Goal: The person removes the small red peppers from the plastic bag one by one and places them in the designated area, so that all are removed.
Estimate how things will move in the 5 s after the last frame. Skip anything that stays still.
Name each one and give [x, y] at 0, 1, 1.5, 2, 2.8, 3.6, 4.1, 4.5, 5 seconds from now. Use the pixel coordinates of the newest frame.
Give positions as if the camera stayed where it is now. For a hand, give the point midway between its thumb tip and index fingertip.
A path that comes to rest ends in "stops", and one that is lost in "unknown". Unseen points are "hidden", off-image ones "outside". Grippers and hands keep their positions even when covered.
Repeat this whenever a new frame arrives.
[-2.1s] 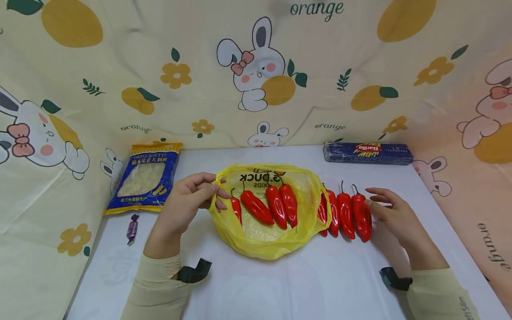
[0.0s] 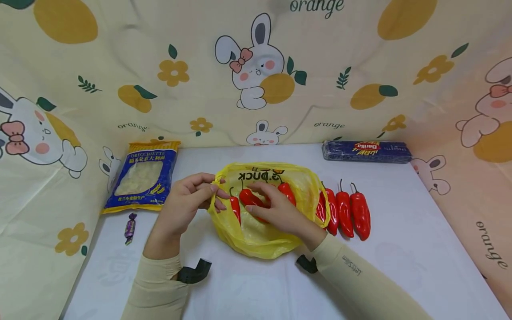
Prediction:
red pepper: [253, 204] [250, 213] [256, 211] [281, 204] [333, 208] [378, 210] [379, 215] stops
right hand: [250, 196] [247, 209] [255, 207] [285, 199] [336, 199] [379, 199] [380, 205] stops

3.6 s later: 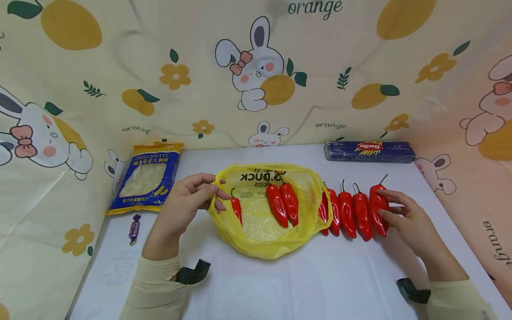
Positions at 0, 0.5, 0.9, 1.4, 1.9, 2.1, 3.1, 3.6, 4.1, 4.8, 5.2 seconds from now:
red pepper: [236, 210] [236, 210] [236, 210] [236, 210] [236, 210] [236, 210] [236, 210] [236, 210] [237, 209] [246, 222] [254, 216]
right hand: [381, 199] [383, 205] [384, 202] [386, 205] [387, 194] [376, 187] [294, 205] [254, 205] [239, 210] [244, 218] [253, 210]

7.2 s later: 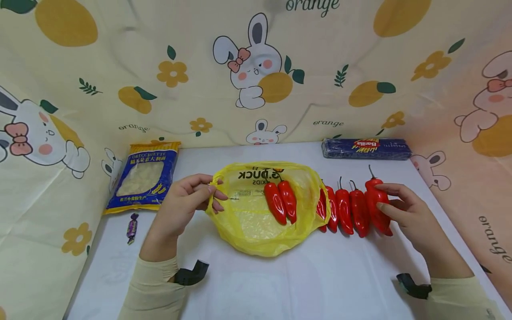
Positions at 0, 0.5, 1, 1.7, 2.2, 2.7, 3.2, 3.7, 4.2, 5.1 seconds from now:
red pepper: [378, 205] [399, 208] [390, 211] stops
red pepper: [275, 204] [275, 204] [275, 204] [275, 204] [275, 204] [275, 204] [275, 204] [269, 204] [260, 206] [269, 211]
right hand: [379, 194] [399, 196] [392, 200] [396, 189] [372, 178] [327, 183] [281, 194] [265, 194] [259, 207] [267, 206]

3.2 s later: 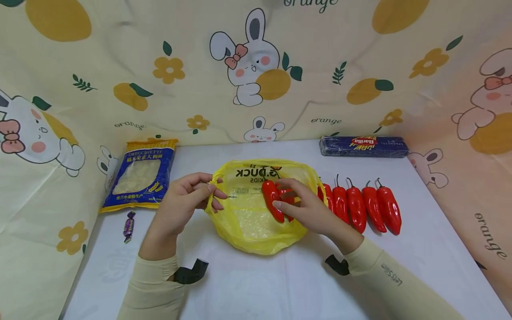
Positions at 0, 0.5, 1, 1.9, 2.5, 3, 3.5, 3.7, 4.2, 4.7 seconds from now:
red pepper: [273, 200] [267, 202] [257, 205] [265, 209] [288, 206] [322, 194] [367, 190] [384, 193] [408, 203] [407, 210]
right hand: [279, 192] [263, 192] [257, 205] [264, 204] [291, 204] [326, 189] [372, 183] [388, 185] [413, 190] [412, 202]

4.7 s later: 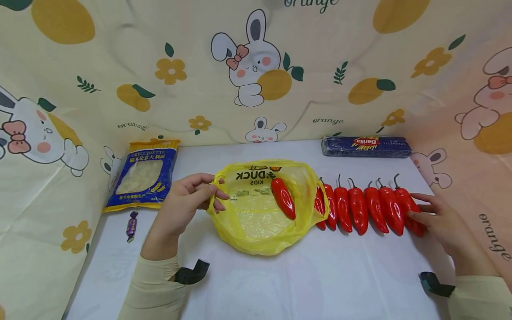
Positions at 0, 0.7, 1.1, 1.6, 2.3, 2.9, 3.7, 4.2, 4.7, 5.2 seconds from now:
red pepper: [283, 197] [283, 197] [283, 197] [283, 197] [283, 197] [282, 197] [272, 202] [272, 200] [291, 197] [335, 186]
right hand: [415, 202] [417, 201] [416, 199] [396, 181] [331, 187] [283, 189] [271, 198] [269, 196] [291, 192] [338, 180]

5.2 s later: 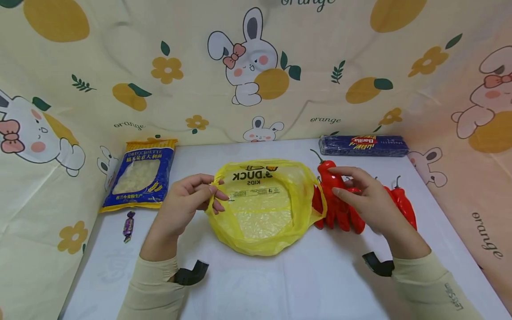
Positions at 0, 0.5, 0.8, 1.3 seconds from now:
red pepper: [332, 186] [377, 188] [402, 192] hidden
right hand: [335, 179] [378, 179] [404, 182] unknown

